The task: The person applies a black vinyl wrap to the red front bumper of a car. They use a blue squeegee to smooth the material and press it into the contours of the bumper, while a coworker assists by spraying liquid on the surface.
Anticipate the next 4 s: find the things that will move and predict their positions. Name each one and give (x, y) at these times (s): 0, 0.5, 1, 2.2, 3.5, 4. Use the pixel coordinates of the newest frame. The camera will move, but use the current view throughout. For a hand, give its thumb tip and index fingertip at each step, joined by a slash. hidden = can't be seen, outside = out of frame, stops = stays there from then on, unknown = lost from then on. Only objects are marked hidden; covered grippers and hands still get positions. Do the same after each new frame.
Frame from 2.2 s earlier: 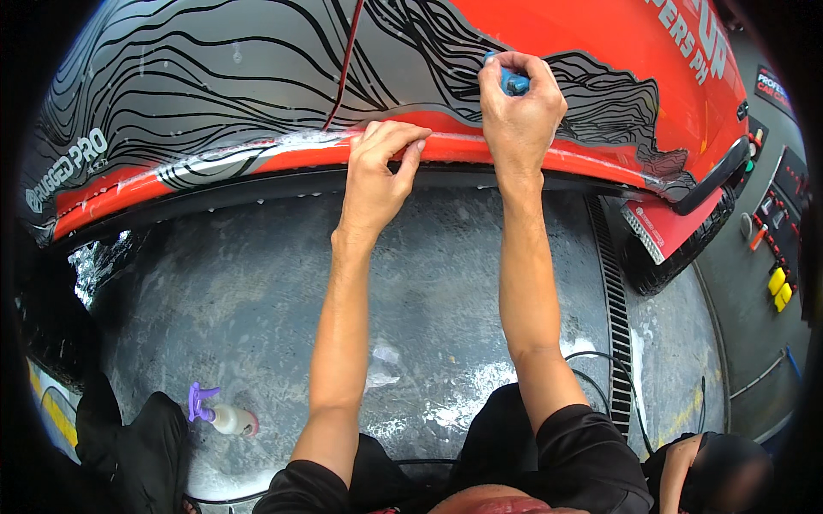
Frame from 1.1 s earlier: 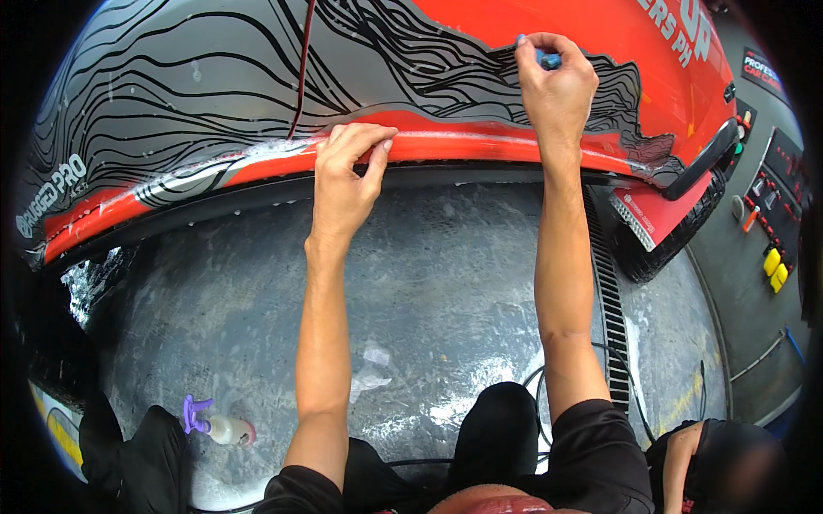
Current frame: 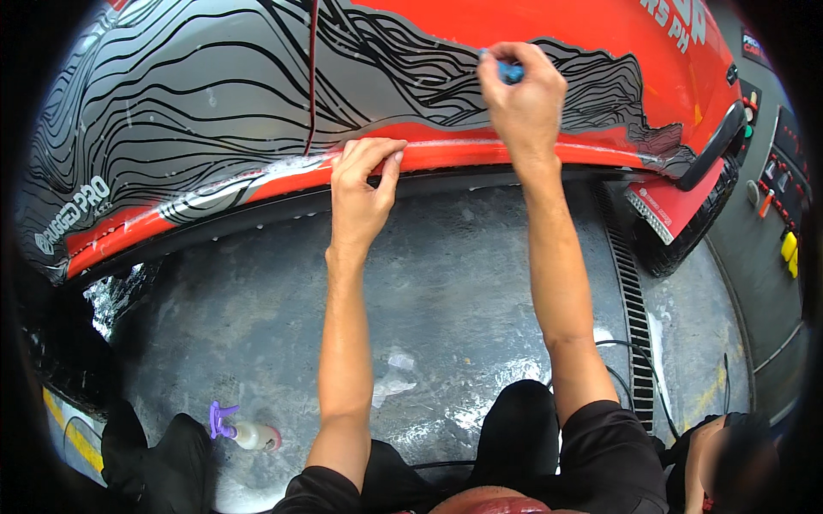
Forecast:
blue clay bar: (508, 71) (447, 52) (482, 63) (472, 157) (437, 141) (445, 146)
left hand: (400, 156)/(402, 144) (401, 157)/(403, 147) (397, 155)/(398, 145) (464, 148)/(460, 121) (422, 141)/(416, 125) (415, 143)/(415, 133)
right hand: (483, 54)/(491, 55) (435, 40)/(443, 38) (451, 47)/(457, 49) (479, 121)/(467, 127) (427, 153)/(432, 129) (428, 153)/(431, 134)

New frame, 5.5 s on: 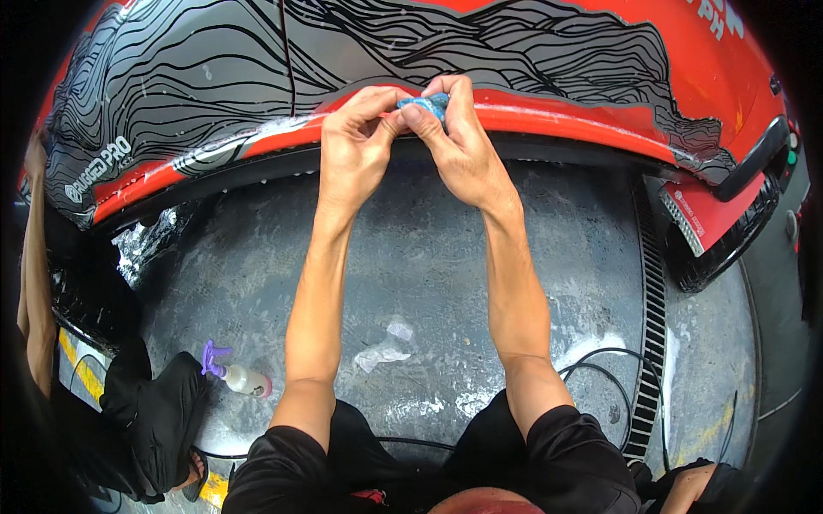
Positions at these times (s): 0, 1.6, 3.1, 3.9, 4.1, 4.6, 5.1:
blue clay bar: (426, 107) (419, 108) (416, 115) (482, 57) (470, 56) (450, 67) (455, 48)
left hand: (409, 113)/(413, 99) (394, 100)/(397, 94) (379, 113)/(381, 99) (368, 107)/(368, 91) (347, 105)/(351, 94) (334, 112)/(338, 104) (332, 118)/(337, 110)
right hand: (404, 106)/(428, 99) (400, 105)/(411, 97) (388, 114)/(402, 103) (457, 44)/(471, 47) (440, 44)/(455, 48) (432, 48)/(451, 52) (433, 36)/(451, 41)

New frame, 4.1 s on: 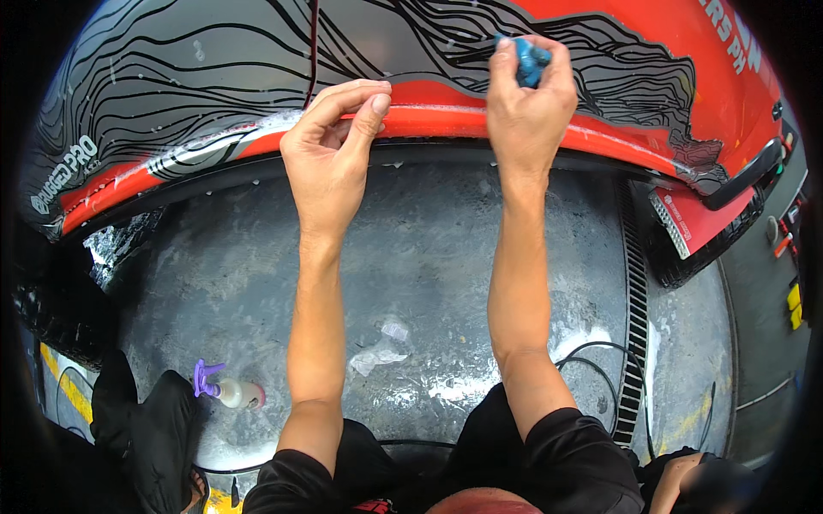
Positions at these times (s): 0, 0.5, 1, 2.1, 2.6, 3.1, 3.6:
blue clay bar: (527, 60) (501, 67) (513, 49) (559, 101) (555, 85) stops
left hand: (380, 98)/(384, 84) (358, 104)/(362, 94) (353, 111)/(358, 101) (351, 111)/(353, 93) (373, 113)/(373, 97) (387, 127)/(388, 113) (381, 127)/(381, 115)
right hand: (496, 41)/(509, 47) (484, 43)/(502, 51) (490, 30)/(508, 39) (539, 80)/(547, 86) (520, 53)/(531, 64) (526, 60)/(533, 70) (537, 63)/(545, 72)

